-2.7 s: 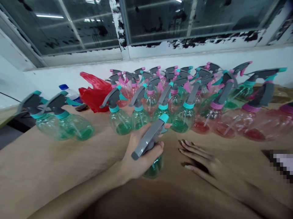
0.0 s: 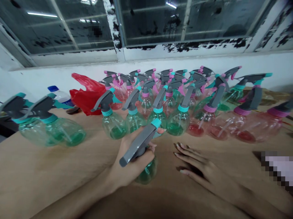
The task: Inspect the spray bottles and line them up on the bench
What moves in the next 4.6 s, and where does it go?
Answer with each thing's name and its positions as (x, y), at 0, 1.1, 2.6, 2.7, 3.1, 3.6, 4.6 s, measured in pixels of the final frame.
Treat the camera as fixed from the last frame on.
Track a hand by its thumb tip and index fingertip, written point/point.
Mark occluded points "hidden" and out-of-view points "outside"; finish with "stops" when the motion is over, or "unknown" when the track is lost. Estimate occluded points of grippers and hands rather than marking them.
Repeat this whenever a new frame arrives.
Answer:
left hand: (150, 150)/(158, 144) (152, 149)/(162, 130) (150, 153)/(163, 142) (150, 152)/(163, 139) (153, 150)/(163, 130) (151, 150)/(158, 126) (152, 152)/(160, 134)

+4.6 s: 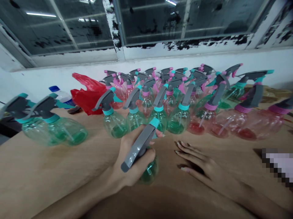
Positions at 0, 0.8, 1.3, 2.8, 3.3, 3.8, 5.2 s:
green spray bottle with grey and teal trigger: (145, 157) (145, 155) (146, 154) (144, 163) (148, 163) (148, 169) (82, 135)
green spray bottle with grey and teal trigger: (113, 117) (113, 117) (113, 117) (113, 117) (113, 117) (113, 117) (103, 124)
left hand: (153, 150)/(161, 132) (154, 149)/(162, 127) (152, 148)/(161, 131) (153, 154)/(162, 146) (165, 157)/(165, 130) (162, 166)/(158, 135) (88, 132)/(85, 125)

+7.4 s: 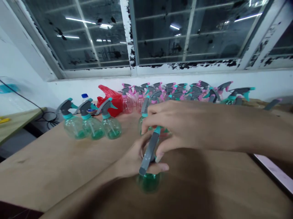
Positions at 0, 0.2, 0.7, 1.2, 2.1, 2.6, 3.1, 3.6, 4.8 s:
green spray bottle with grey and teal trigger: (150, 165) (151, 163) (156, 150) (159, 145) (160, 144) (159, 146) (158, 146) (158, 145) (160, 143)
right hand: (155, 152)/(153, 143) (171, 135)/(164, 121) (178, 159)/(174, 143) (182, 159)/(174, 148) stops

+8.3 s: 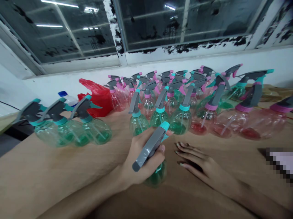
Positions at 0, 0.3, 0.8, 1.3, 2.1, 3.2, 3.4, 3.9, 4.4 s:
green spray bottle with grey and teal trigger: (153, 158) (154, 158) (154, 158) (153, 159) hidden (138, 170) (113, 156) (109, 133) (111, 126)
left hand: (162, 147)/(171, 138) (162, 146)/(172, 136) (162, 146)/(173, 134) (161, 150)/(167, 149) unknown
right hand: (185, 166)/(176, 153) (185, 166)/(176, 153) (185, 166)/(176, 153) (185, 166)/(176, 153) (185, 166)/(176, 153) (169, 146)/(163, 139) (149, 130)/(149, 119) (130, 123)/(140, 113) (131, 124)/(141, 115)

